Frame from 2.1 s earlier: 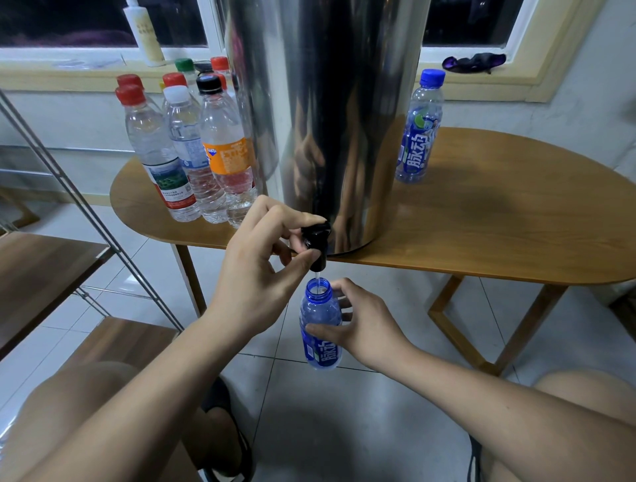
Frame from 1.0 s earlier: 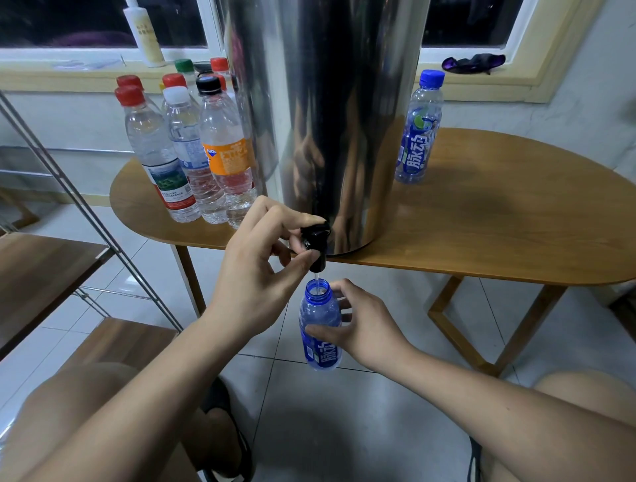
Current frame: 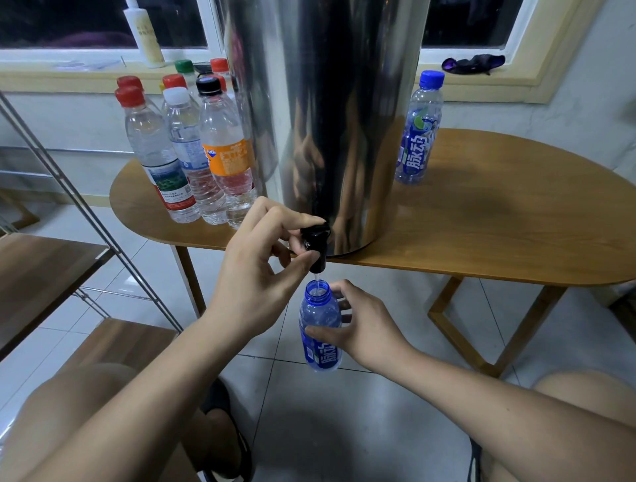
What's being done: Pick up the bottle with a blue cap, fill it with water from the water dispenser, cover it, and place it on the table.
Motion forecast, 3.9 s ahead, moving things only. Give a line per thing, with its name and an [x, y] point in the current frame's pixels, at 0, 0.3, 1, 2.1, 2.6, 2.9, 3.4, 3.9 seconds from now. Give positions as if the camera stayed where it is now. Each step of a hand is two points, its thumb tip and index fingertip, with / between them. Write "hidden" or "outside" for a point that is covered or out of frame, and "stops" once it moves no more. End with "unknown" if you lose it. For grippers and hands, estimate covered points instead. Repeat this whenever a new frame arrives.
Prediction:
left hand: [311, 252]/[318, 223] [311, 252]/[317, 223] [312, 252]/[318, 222] [311, 251]/[317, 222] [311, 252]/[318, 222] [312, 252]/[316, 222] [311, 252]/[318, 224] [297, 242]/[294, 205]

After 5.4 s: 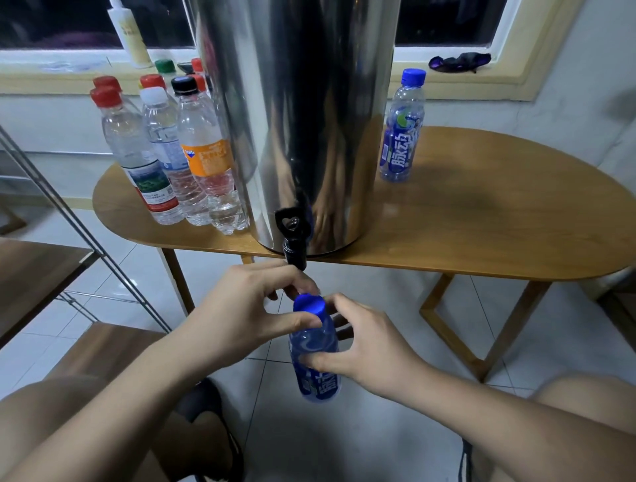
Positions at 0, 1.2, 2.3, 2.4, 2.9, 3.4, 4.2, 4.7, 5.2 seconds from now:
blue-labelled plastic bottle: [314, 353] [320, 354] [329, 320] [331, 321] [314, 319] [222, 234] [179, 181] [180, 175] [180, 173]
blue bottle cap: [309, 305] [304, 314] [336, 268] [335, 269] [324, 274] [198, 176] [154, 119] stops
left hand: [317, 322]/[314, 298] [325, 338]/[310, 307] [319, 363]/[308, 314] [327, 362]/[317, 313] [316, 351]/[308, 306] [241, 267]/[219, 231] [196, 198]/[172, 175] [203, 199]/[162, 181] [254, 247]/[240, 235]
right hand: [303, 354]/[312, 314] [307, 361]/[311, 318] [324, 319]/[333, 269] [325, 320]/[334, 270] [321, 325]/[327, 271] [325, 316]/[331, 278] [323, 312]/[327, 283] [336, 291]/[341, 269] [397, 199]/[402, 187]

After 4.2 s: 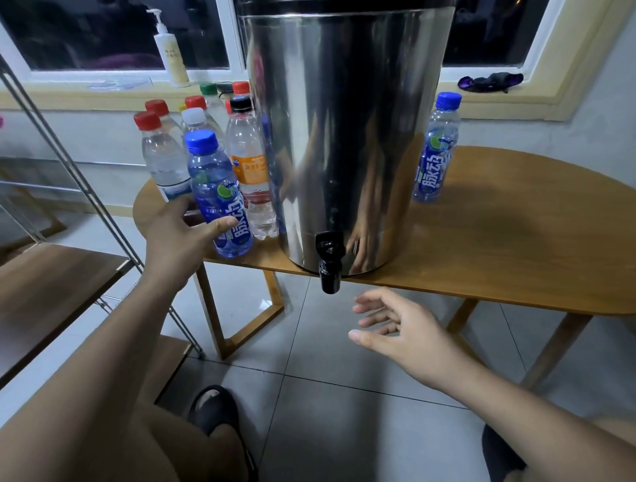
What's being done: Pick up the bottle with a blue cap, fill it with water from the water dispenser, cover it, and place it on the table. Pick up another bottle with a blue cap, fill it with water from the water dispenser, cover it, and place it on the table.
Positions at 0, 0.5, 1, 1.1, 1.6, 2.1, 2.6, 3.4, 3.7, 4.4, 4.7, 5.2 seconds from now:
blue-labelled plastic bottle: [436, 150] [436, 150] [436, 150] [436, 150] [437, 150] [441, 160] [442, 220] [358, 374] [353, 381] [367, 370] [364, 370] [354, 354]
blue bottle cap: [448, 100] [448, 100] [448, 100] [448, 100] [448, 101] [456, 107] [468, 154] [330, 335] [321, 342] [329, 329] [324, 333] [267, 257]
left hand: [233, 216]/[211, 192] [239, 216]/[201, 198] [285, 265]/[272, 252] [290, 273]/[284, 262] [288, 280]/[286, 265] [290, 286]/[290, 270] [312, 306]/[307, 291] [340, 345]/[343, 311] [327, 357]/[339, 328] [337, 353]/[335, 307] [326, 344]/[332, 320] [280, 266]/[272, 250]
right hand: [353, 335]/[357, 305] [367, 314]/[372, 291] [430, 222]/[435, 210] [430, 206]/[442, 197] [420, 169]/[459, 143] [425, 178]/[451, 162] [423, 251]/[447, 219] [366, 404]/[367, 356] [360, 411]/[360, 355] [350, 395]/[359, 335] [349, 396]/[357, 334] [338, 371]/[356, 320]

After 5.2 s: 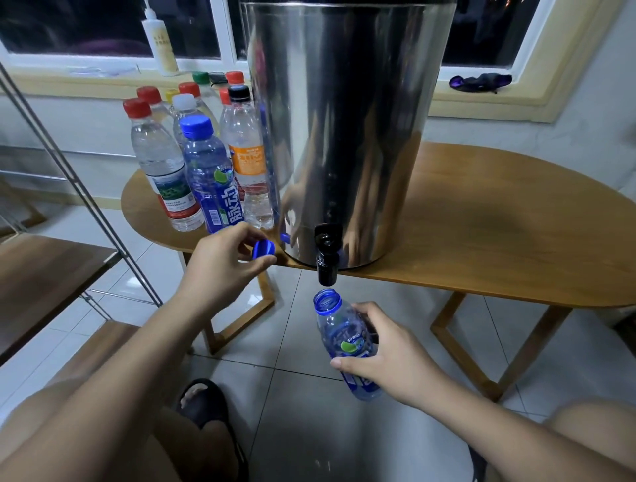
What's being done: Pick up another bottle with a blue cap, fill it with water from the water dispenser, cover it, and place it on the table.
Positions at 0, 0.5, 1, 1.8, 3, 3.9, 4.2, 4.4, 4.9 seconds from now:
blue-labelled plastic bottle: [348, 345] [347, 338] [342, 334] [336, 346] [331, 344] [330, 347] stops
black dispenser tap lever: [328, 238] [328, 238] [328, 236] [325, 256] [326, 269] stops
left hand: [274, 259]/[266, 242] [275, 246]/[266, 233] [318, 250]/[324, 226] [311, 260]/[310, 257] [321, 334]/[315, 294] [328, 336]/[320, 304] stops
right hand: [331, 362]/[349, 312] [330, 354]/[349, 305] [325, 349]/[345, 302] [319, 360]/[338, 315] [316, 361]/[333, 312] [316, 363]/[328, 311] [316, 363]/[326, 317] [317, 362]/[327, 317] [317, 349]/[329, 316]

